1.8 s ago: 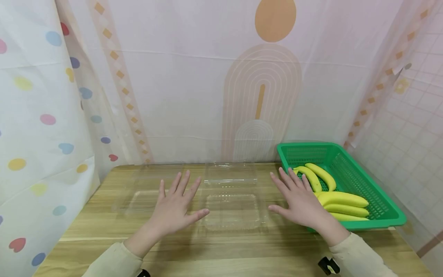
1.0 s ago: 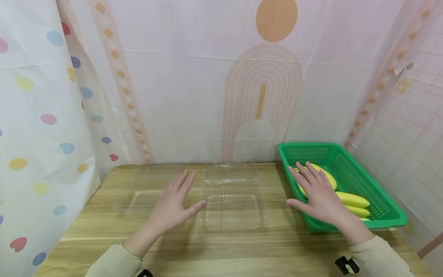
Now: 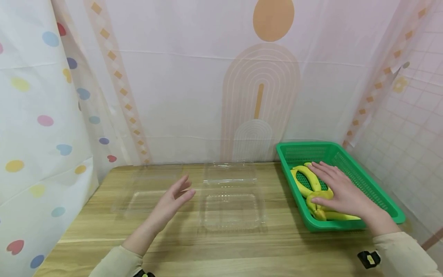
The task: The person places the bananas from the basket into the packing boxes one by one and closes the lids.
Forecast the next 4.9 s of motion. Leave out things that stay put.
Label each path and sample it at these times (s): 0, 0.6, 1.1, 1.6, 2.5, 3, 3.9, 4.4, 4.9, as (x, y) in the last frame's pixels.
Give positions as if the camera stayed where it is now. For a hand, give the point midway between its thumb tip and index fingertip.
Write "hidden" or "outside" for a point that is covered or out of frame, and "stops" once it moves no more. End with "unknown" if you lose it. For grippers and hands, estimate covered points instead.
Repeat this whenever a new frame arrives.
left hand: (181, 183) (183, 188) (186, 195) (189, 197) stops
right hand: (297, 183) (309, 190) (314, 191) (316, 193) (316, 197) (313, 200) (312, 200) stops

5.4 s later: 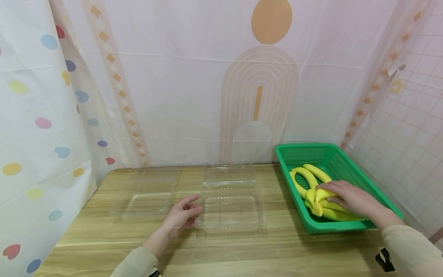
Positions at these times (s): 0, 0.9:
bunch of yellow bananas: (332, 205) (332, 193)
right hand: (310, 193) (312, 180)

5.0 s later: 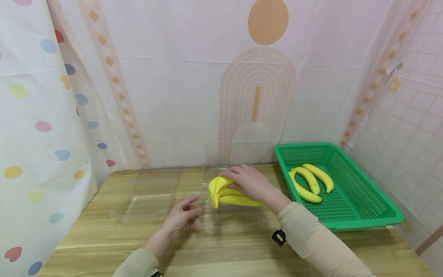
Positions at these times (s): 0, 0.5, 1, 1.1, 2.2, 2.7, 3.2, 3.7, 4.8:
bunch of yellow bananas: (233, 194) (229, 202) (227, 206) (227, 207) (228, 207) stops
left hand: (191, 202) (190, 202) (190, 202) (190, 202) (190, 202) (190, 202) (190, 202) (190, 202) (181, 189)
right hand: (214, 181) (208, 189) (206, 194) (206, 194) (208, 194) (208, 194) (210, 193) (218, 187) (239, 174)

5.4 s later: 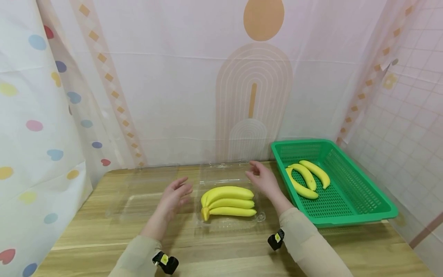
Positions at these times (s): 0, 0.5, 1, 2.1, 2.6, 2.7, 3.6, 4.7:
left hand: (179, 181) (178, 177) (178, 172) (182, 168) (181, 166) (181, 166) (184, 166) (186, 164)
right hand: (238, 167) (242, 158) (245, 154) (249, 157) (248, 161) (248, 162) (245, 164) (243, 162)

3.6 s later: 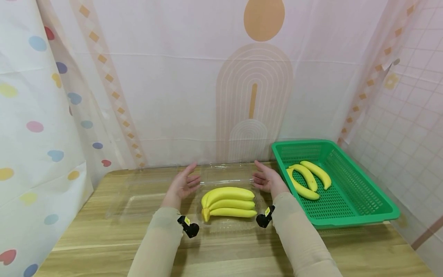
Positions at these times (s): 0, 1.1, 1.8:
clear plastic clamshell box: (228, 202) (227, 194) (227, 192)

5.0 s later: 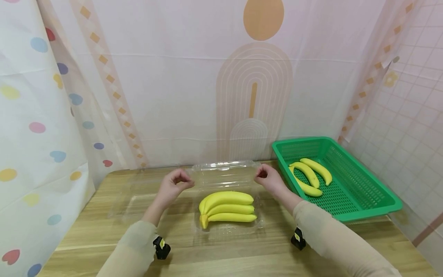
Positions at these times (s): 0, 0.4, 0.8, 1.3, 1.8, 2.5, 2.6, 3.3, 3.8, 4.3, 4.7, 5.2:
clear plastic clamshell box: (227, 201) (227, 204) (227, 207) stops
left hand: (182, 182) (181, 185) (180, 190) (182, 194) (182, 199) (183, 202) (183, 203) (183, 203) (183, 203) (182, 202) (181, 198) (182, 202)
right hand: (246, 177) (247, 180) (250, 187) (250, 189) (249, 193) stops

